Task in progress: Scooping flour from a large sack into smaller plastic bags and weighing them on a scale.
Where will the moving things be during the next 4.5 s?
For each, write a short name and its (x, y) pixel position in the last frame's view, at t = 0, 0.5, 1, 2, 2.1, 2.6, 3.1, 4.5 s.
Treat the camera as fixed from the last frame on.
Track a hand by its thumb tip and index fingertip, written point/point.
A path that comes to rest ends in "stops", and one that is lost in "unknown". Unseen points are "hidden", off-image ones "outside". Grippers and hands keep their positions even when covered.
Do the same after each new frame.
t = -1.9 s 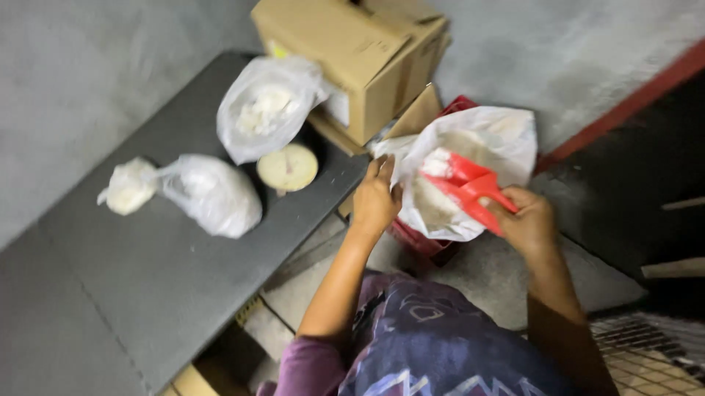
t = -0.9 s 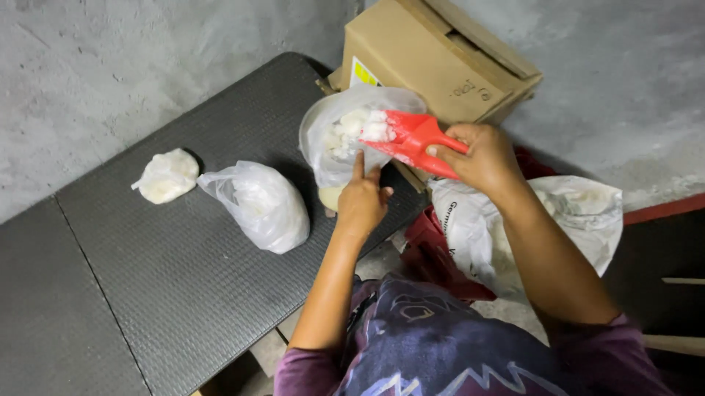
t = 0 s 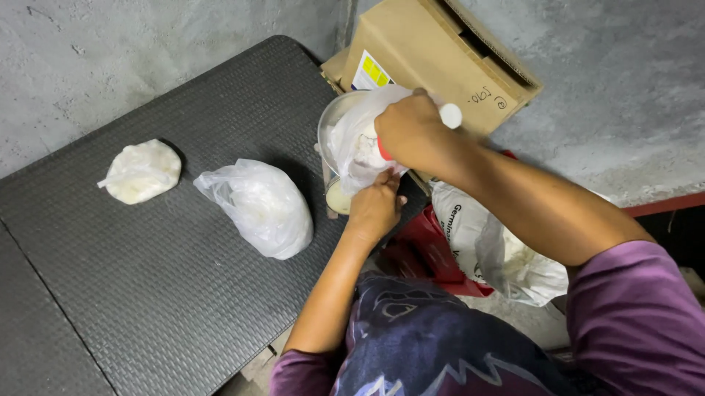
red plastic scoop: (388, 143) (418, 128) (481, 157) (622, 243) (614, 245) (570, 245) (556, 241) (587, 222)
left hand: (402, 202)/(396, 176) (405, 199)/(397, 173) (422, 201)/(412, 172) (556, 265)/(561, 232) (553, 266)/(556, 232) (549, 266)/(554, 234) (542, 264)/(550, 232) (544, 259)/(545, 232)
right hand: (397, 135)/(399, 136) (424, 137)/(435, 132) (503, 169)/(512, 172) (634, 258)/(647, 254) (621, 258)/(627, 242) (577, 253)/(581, 243) (563, 253)/(568, 240) (589, 231)/(592, 235)

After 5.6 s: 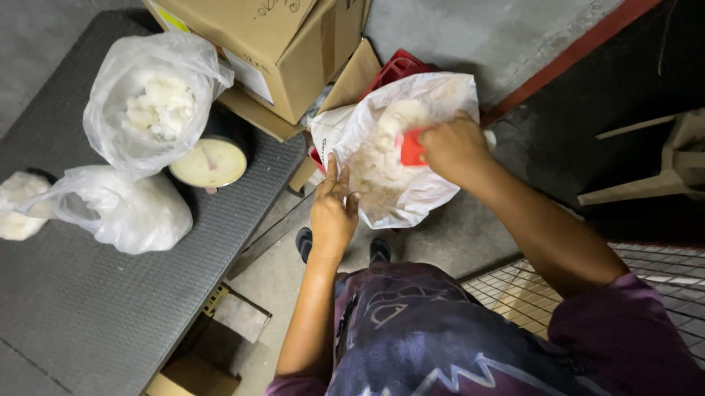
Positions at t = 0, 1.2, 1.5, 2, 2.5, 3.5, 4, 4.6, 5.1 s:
red plastic scoop: (416, 146) (416, 173) (403, 167) (268, 151) (148, 126) (105, 104) (165, 118) (275, 115) (365, 132)
left hand: (358, 197)/(348, 169) (351, 190)/(337, 157) (338, 184)/(321, 150) (217, 183)/(186, 152) (190, 191)/(178, 173) (197, 186)/(177, 158) (190, 184)/(162, 154) (280, 185)/(264, 149) (346, 193)/(338, 162)
right hand: (421, 157)/(425, 148) (428, 185)/(439, 175) (424, 183)/(438, 172) (298, 162)/(304, 148) (161, 137)/(159, 110) (116, 117)/(124, 104) (187, 130)/(203, 121) (296, 132)/(312, 125) (383, 149)/(398, 145)

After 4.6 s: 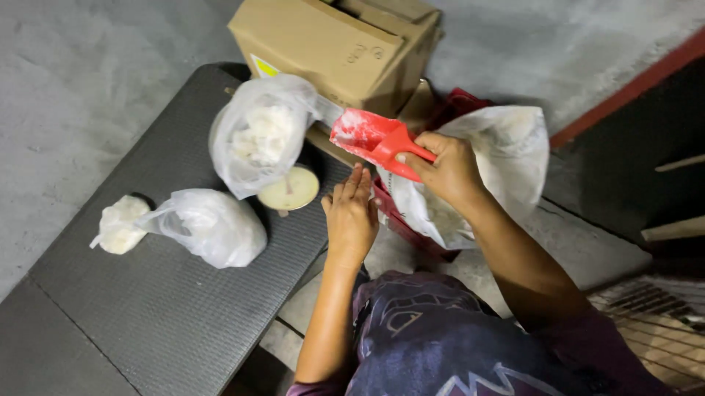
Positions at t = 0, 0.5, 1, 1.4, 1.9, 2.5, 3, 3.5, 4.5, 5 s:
red plastic scoop: (381, 141) (458, 158) (512, 175) (484, 189) (469, 187) (455, 188) (457, 186) (493, 198) (300, 165) (243, 153)
left hand: (374, 204)/(364, 171) (434, 214)/(428, 185) (445, 225)/(438, 193) (448, 230)/(443, 199) (450, 234)/(448, 199) (447, 233)/(444, 201) (448, 235)/(444, 204) (448, 227)/(437, 196) (256, 213)/(221, 194) (240, 204)/(211, 188)
right hand: (400, 156)/(413, 150) (475, 174)/(488, 171) (522, 186)/(537, 184) (490, 197)/(493, 185) (476, 195)/(481, 185) (464, 201)/(473, 194) (464, 198)/(471, 192) (512, 211)/(525, 204) (321, 173)/(333, 158) (255, 161)/(256, 141)

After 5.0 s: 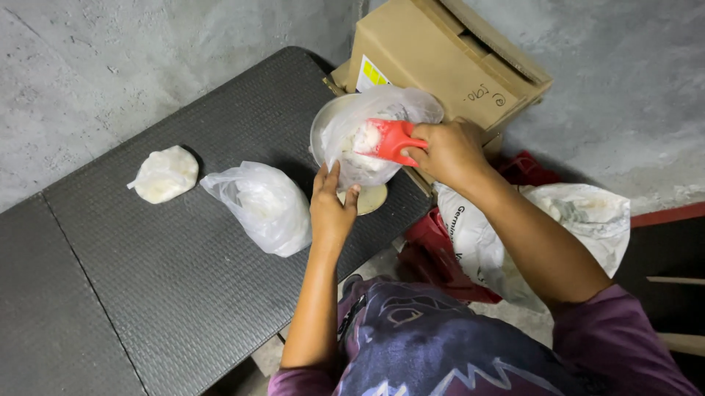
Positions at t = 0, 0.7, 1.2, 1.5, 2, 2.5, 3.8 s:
red plastic scoop: (392, 141) (379, 125) (412, 140) (443, 156) (537, 185) (616, 231) (548, 242)
left hand: (356, 187)/(335, 161) (354, 176)/(330, 146) (363, 185)/(337, 151) (393, 191)/(376, 162) (497, 213)/(494, 183) (553, 251)/(553, 219) (534, 260)/(540, 238)
right hand: (403, 153)/(410, 133) (394, 132)/(396, 134) (430, 153)/(441, 140) (464, 170)/(476, 165) (558, 204)/(567, 210) (635, 257)/(642, 262) (556, 257)/(563, 250)

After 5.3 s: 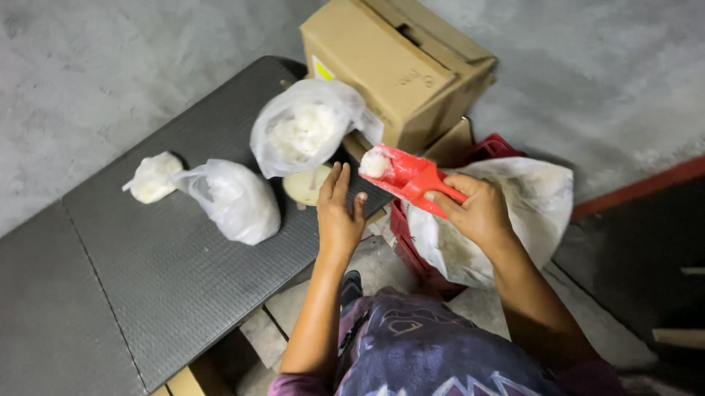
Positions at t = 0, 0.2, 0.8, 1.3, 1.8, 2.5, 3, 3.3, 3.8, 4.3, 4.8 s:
red plastic scoop: (410, 178) (369, 167) (280, 129) (266, 110) (281, 122) (411, 157) (506, 205) (501, 234) (478, 238) (468, 231) (458, 228)
left hand: (362, 194)/(345, 163) (325, 187)/(306, 158) (248, 168)/(235, 142) (249, 161)/(237, 130) (232, 154)/(215, 129) (359, 185)/(351, 155) (439, 218)/(438, 188) (444, 244)/(444, 212) (442, 253)/(440, 218) stops
right hand: (428, 195)/(440, 183) (387, 182)/(403, 174) (292, 140)/(302, 126) (273, 122)/(278, 122) (294, 134)/(305, 123) (427, 178)/(439, 180) (521, 230)/(533, 232) (508, 250)/(520, 238) (484, 247)/(487, 242) (475, 244)/(481, 232) (459, 239)/(468, 230)

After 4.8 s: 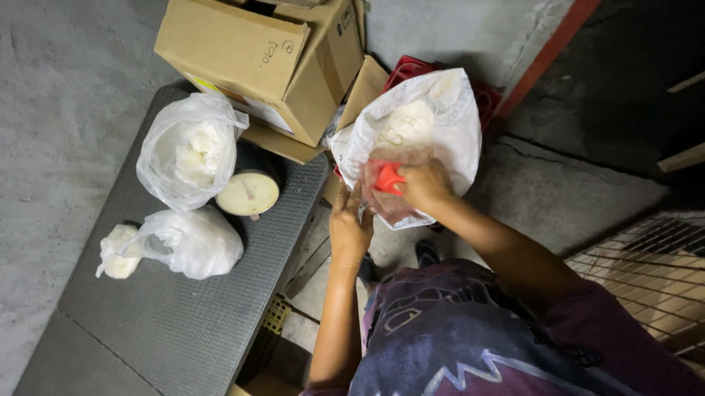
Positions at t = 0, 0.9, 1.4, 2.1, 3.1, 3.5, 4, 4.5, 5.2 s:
red plastic scoop: (389, 177) (383, 173) (269, 185) (153, 184) (152, 175) (231, 167) (350, 142) (416, 160) (384, 170)
left hand: (373, 209)/(358, 183) (330, 202)/(313, 175) (230, 227)/(204, 206) (161, 243)/(124, 229) (154, 234)/(116, 222) (209, 217)/(175, 199) (307, 189)/(290, 165) (360, 193)/(348, 165) (356, 196)/(346, 169)
right hand: (394, 187)/(398, 174) (406, 187)/(418, 175) (292, 195)/(303, 174) (168, 192)/(167, 176) (174, 185)/(176, 167) (254, 178)/(265, 173) (373, 159)/(382, 152) (430, 171)/(444, 160) (391, 178)/(402, 174)

